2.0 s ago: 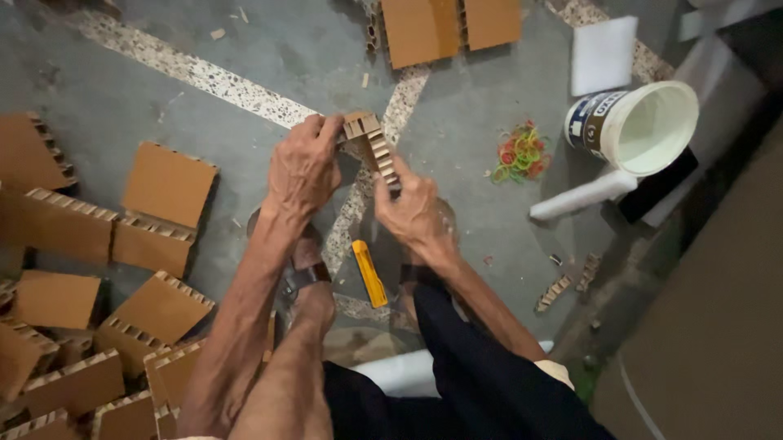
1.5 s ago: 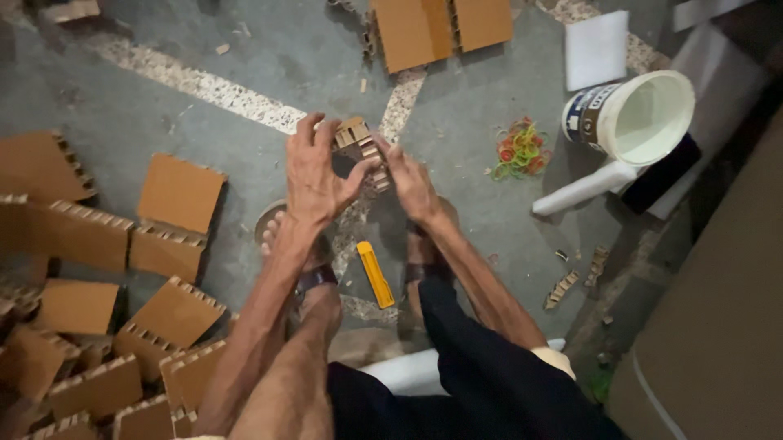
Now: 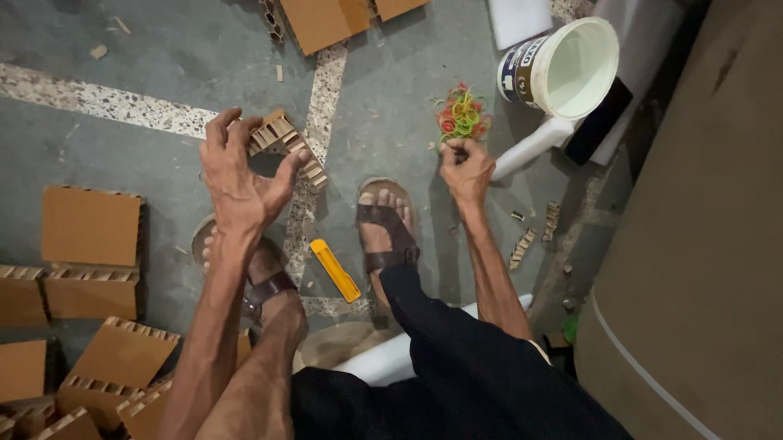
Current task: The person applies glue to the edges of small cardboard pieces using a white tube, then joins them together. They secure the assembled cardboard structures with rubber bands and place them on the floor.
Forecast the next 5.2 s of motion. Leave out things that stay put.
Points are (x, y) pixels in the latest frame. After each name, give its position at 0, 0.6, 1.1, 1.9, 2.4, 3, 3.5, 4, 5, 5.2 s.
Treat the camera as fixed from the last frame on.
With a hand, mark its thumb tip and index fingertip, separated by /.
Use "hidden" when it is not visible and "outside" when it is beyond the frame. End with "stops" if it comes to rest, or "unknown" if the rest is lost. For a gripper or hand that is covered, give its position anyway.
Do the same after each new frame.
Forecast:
folded honeycomb cardboard piece: (285, 141) (283, 142) (281, 144) (281, 144) (289, 145) (301, 166) (286, 162) hidden hidden hidden
folded honeycomb cardboard piece: (351, 17) (351, 17) (351, 17) (351, 17) (351, 17) (351, 17) (351, 17) (351, 17) (322, 148) (325, 156)
green rubber band: hidden (449, 149) (357, 177) (270, 157) (307, 181) (305, 174) (291, 167) hidden hidden hidden
left hand: (306, 156)/(258, 123) (304, 159)/(257, 124) (313, 179)/(236, 120) (209, 196)/(212, 116) (260, 169)/(253, 158) (280, 184)/(268, 168) (274, 188)/(263, 172) (267, 206)/(254, 178) (284, 205)/(184, 114) (270, 190)/(247, 152)
right hand: (445, 146)/(451, 144) (450, 151)/(454, 148) (365, 182)/(367, 178) (330, 199)/(306, 108) (325, 192)/(315, 131) (324, 166)/(331, 178) (322, 173)/(333, 163) outside (405, 160)/(388, 113) (394, 171)/(378, 137)

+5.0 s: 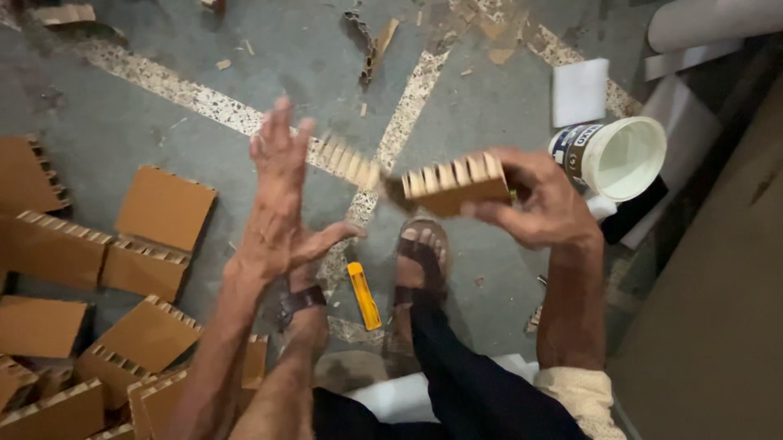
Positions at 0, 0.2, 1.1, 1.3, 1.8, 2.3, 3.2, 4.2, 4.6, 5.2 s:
folded honeycomb cardboard piece: (410, 181) (406, 188) (373, 198) (372, 196) (370, 194) (374, 195) (364, 198) (364, 198) (366, 192) (378, 201)
yellow-green rubber band: hidden hidden hidden hidden hidden (489, 195) (441, 216) (357, 233) (368, 220) (381, 212)
left hand: (359, 221)/(309, 130) (348, 207)/(338, 170) (389, 214)/(340, 179) (385, 211)/(339, 179) (385, 210)/(338, 178) (386, 213)/(340, 179) (379, 218)/(329, 168) (298, 223)/(313, 165) (345, 203)/(336, 195) (357, 214)/(341, 184)
right hand: (474, 205)/(468, 164) (459, 213)/(453, 181) (402, 206)/(387, 177) (400, 206)/(388, 179) (399, 205)/(383, 177) (488, 192)/(496, 194) (455, 217)/(450, 216) (406, 244)/(403, 179) (393, 249)/(398, 199) (397, 220)/(387, 217)

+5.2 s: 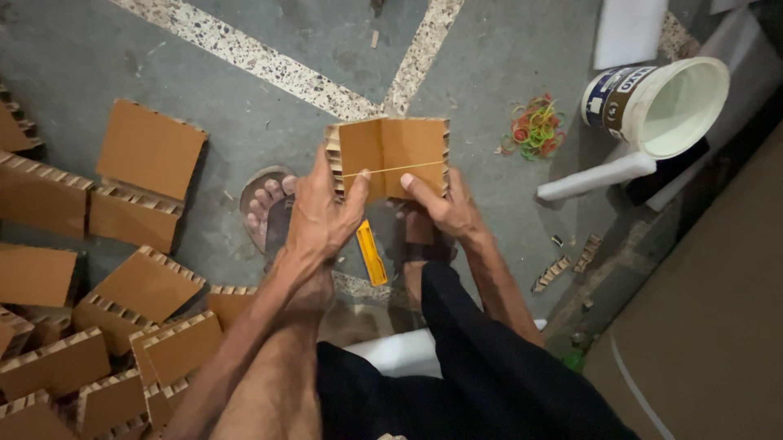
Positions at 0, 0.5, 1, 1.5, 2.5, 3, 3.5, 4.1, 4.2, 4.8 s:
folded honeycomb cardboard piece: (389, 158) (386, 163) (377, 161) (387, 194) hidden hidden hidden hidden hidden hidden
notched honeycomb cardboard piece: (144, 176) (144, 176) (144, 176) (144, 176) (350, 95) (279, 108) (320, 131) (366, 132) (375, 127) (406, 142)
white foam stick: (596, 177) (596, 177) (596, 177) (596, 177) (596, 177) (741, 143) (758, 94) (715, 125) (703, 127) (511, 226)
left hand: (365, 171)/(347, 135) (361, 173)/(339, 152) (355, 171)/(334, 149) (199, 164)/(89, 125) (306, 165)/(305, 133) (261, 190)/(269, 169) (264, 177)/(282, 155) (296, 169)/(318, 150) (319, 168)/(327, 146) (360, 201)/(364, 180)
right hand: (409, 179)/(398, 173) (404, 175)/(398, 185) (397, 176)/(394, 180) (426, 165)/(439, 172) (622, 184)/(596, 156) (735, 136)/(736, 136) (750, 90)/(767, 86) (732, 124)/(713, 127) (721, 127)/(703, 135) (489, 209)/(509, 189)

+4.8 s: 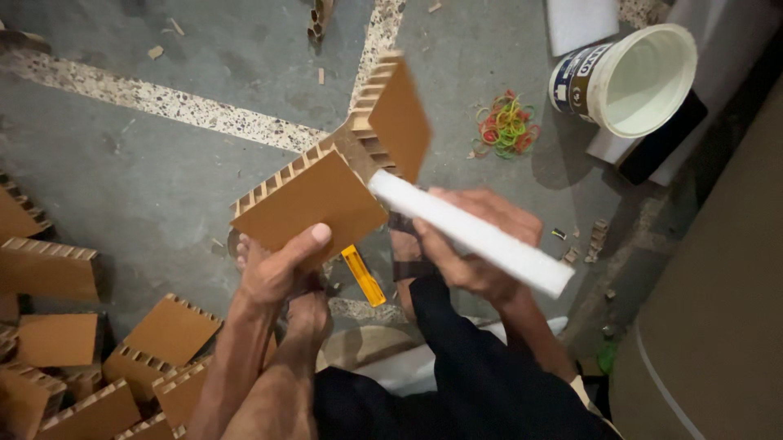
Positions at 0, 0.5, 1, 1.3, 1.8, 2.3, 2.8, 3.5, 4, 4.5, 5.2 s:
notched honeycomb cardboard piece: (343, 171) (345, 193) (325, 188) (301, 172) (293, 180) (305, 192) (294, 179) (279, 146) outside stops
notched honeycomb cardboard piece: (47, 269) (47, 269) (47, 269) (47, 269) (47, 269) (47, 269) (47, 269) (47, 269) (47, 269) (47, 269) outside
white foam stick: (471, 232) (449, 206) (462, 250) (530, 276) (438, 251) (414, 193) (451, 251) (457, 241) (610, 188) (696, 81) (682, 69)
left hand: (317, 232)/(323, 211) (335, 251)/(340, 227) (313, 241)/(320, 225) (296, 226)/(303, 198) (320, 218)/(321, 197) (332, 221)/(328, 198) (318, 216)/(321, 201) (300, 181)/(303, 151) (145, 245)/(66, 243) (125, 278)/(35, 296) (60, 291)/outside
right hand: (429, 222)/(440, 201) (395, 183)/(399, 159) (414, 236)/(410, 212) (442, 247)/(450, 227) (364, 231)/(369, 213) (335, 182)/(337, 157) (375, 233)/(372, 227) (395, 249)/(401, 244) (543, 183)/(560, 177) (645, 100)/(678, 79) (619, 79)/(660, 55)

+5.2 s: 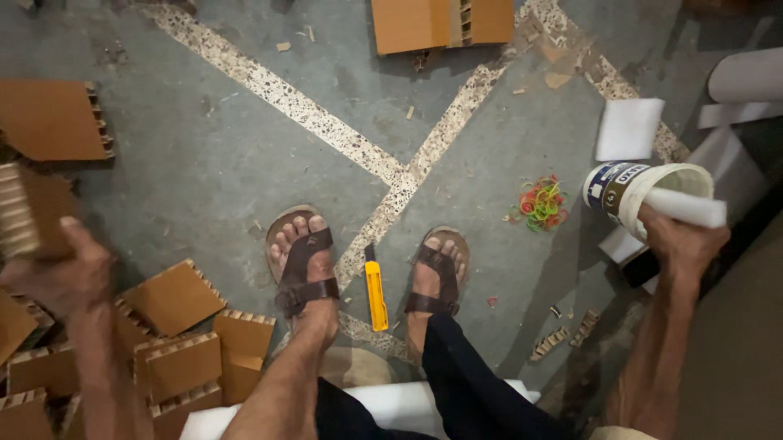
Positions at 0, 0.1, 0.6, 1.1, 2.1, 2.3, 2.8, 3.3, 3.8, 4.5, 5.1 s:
notched honeycomb cardboard piece: (34, 214) (51, 189) (317, 178) (396, 202) (420, 211) (422, 228) (404, 216) (404, 195) (402, 214) (397, 208) (358, 141)
white foam stick: (685, 208) (691, 201) (703, 205) (761, 242) (517, 296) (528, 261) (510, 294) (507, 314) (490, 255) (543, 267) (489, 289)
left hand: (83, 233)/(20, 214) (90, 241)/(49, 226) (272, 208)/(290, 187) (295, 218)/(322, 206) (379, 259)/(387, 233) (382, 274)/(393, 242) (368, 260)/(371, 255) (389, 235)/(396, 213) (400, 246)/(383, 222) (396, 241)/(397, 225) (332, 176)/(326, 140)
right hand: (640, 201)/(674, 192) (643, 199)/(675, 190) (659, 203)/(689, 192) (728, 233)/(722, 236) (476, 261)/(488, 250) (476, 231)/(492, 216) (476, 272)/(480, 257) (463, 284)/(473, 272) (454, 222)/(469, 202) (466, 237)/(475, 235) (457, 286)/(444, 280)

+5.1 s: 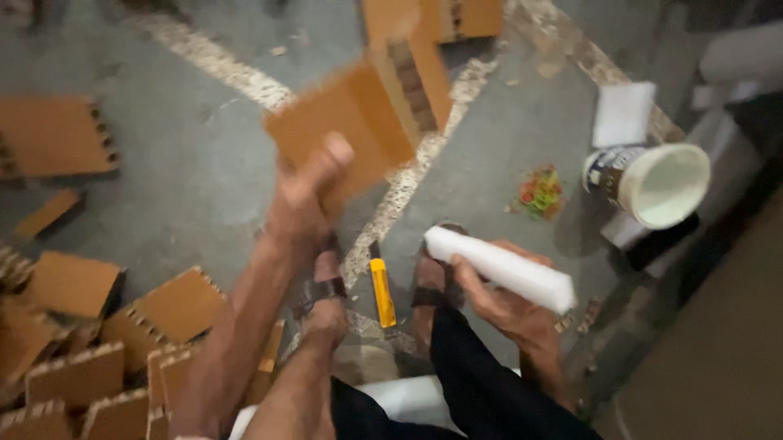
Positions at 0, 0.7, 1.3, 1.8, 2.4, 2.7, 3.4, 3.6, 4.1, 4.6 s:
notched honeycomb cardboard piece: (361, 116) outside stops
notched honeycomb cardboard piece: (53, 136) (53, 136) (50, 116) (293, 167) (381, 147) (402, 146) (402, 198) (392, 186) (404, 166) (405, 183)
white foam stick: (499, 268) (584, 249) (743, 212) (697, 168) (731, 220) (637, 237) (524, 206) (513, 242) (532, 288) (498, 227)
left hand: (334, 153)/(328, 118) (46, 142)/outside (335, 281)/(325, 289) (268, 203)/(263, 180) (343, 186)/(344, 157) (371, 193)/(371, 166) (390, 235)/(393, 206) (379, 229)/(385, 207) (387, 206)/(391, 186) (402, 217)/(379, 197)
right hand: (466, 265)/(452, 259) (543, 241)/(549, 234) (697, 208)/(720, 202) (653, 174)/(684, 167) (714, 222)/(709, 220) (588, 238)/(604, 219) (473, 185)/(489, 167) (471, 222)/(478, 207) (479, 253)/(494, 238) (457, 196)/(474, 180)

